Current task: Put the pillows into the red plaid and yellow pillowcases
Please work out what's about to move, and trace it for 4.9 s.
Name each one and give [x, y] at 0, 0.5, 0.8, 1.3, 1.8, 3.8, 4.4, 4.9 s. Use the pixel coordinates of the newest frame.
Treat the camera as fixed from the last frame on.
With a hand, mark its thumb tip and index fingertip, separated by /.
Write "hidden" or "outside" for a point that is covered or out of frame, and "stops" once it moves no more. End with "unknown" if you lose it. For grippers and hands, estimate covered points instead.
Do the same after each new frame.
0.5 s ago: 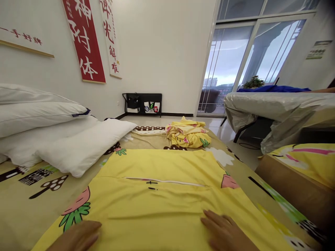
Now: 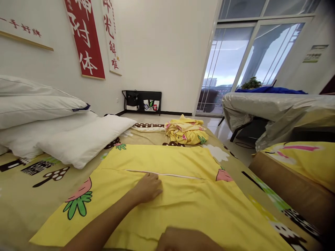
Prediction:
yellow printed pillowcase: [162, 190] [162, 187] [162, 186] [160, 179] [176, 172] [136, 171] stops
white pillow: [86, 138] [86, 138] [86, 138] [86, 138] [86, 138] [96, 109] [114, 130] [78, 139]
left hand: [162, 194]/[164, 186] [118, 173]/[117, 168] [159, 164]/[160, 157] [125, 153]/[123, 149] [161, 172]/[163, 163] [115, 114]/[120, 113] [127, 141]/[124, 150] unknown
right hand: outside [213, 179]/[211, 176] [159, 163]/[158, 156] [202, 160]/[204, 154] [158, 191]/[153, 180] unknown

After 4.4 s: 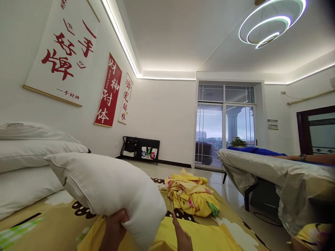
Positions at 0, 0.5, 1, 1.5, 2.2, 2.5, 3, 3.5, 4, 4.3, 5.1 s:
white pillow: [113, 188] [76, 208] [194, 228] [189, 239] [207, 209] [204, 215] [214, 219] [207, 213] [203, 215] [195, 214] [208, 221]

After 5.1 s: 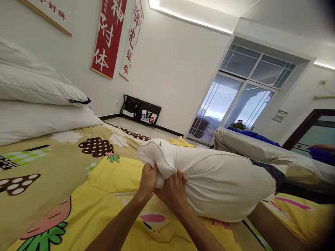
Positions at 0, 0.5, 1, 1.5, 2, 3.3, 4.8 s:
yellow printed pillowcase: [154, 227] [154, 227] [162, 217] [110, 208] [110, 223] [114, 217] [140, 172]
white pillow: [212, 181] [235, 184] [248, 188] [222, 224] [213, 218] [191, 202] [224, 214]
left hand: [159, 161]/[158, 167] [188, 198]/[189, 209] [159, 246]/[163, 238] [128, 235]/[137, 236] [129, 193]/[128, 191] [144, 175]/[141, 178] [144, 191]/[146, 189]
right hand: [157, 180]/[165, 172] [208, 181]/[209, 175] [230, 136]/[240, 144] [156, 193]/[156, 191] [155, 200]/[155, 192] [147, 191]/[146, 187] [156, 207]/[148, 199]

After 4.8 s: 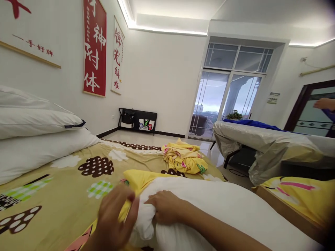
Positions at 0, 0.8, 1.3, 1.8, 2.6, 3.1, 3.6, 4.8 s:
yellow printed pillowcase: [133, 185] [107, 235] outside [113, 245] outside outside [136, 248] [125, 238]
white pillow: [220, 213] [222, 219] [226, 229] [239, 234] [254, 250] [245, 237] hidden [225, 249]
left hand: [138, 203]/[142, 201] outside/[148, 249] outside outside outside outside outside outside
right hand: [154, 218]/[147, 210] [146, 202]/[140, 200] outside/[135, 238] [181, 235]/[157, 227] outside/[189, 240] outside unknown

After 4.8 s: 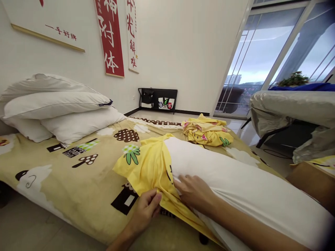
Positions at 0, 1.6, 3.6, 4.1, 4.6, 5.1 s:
yellow printed pillowcase: [152, 171] [154, 180] [153, 169] [160, 174] [158, 175] [167, 174]
white pillow: [236, 192] [250, 201] [245, 201] [249, 186] [247, 182] [248, 172]
left hand: [170, 200]/[164, 213] [196, 217]/[190, 229] [144, 150]/[142, 156] [140, 156]/[137, 162] [133, 167]/[135, 167] [135, 163]/[138, 168]
right hand: [178, 187]/[175, 186] [184, 214]/[173, 207] [259, 160]/[259, 160] [203, 188]/[198, 168] [183, 198]/[169, 178] [207, 179]/[205, 180]

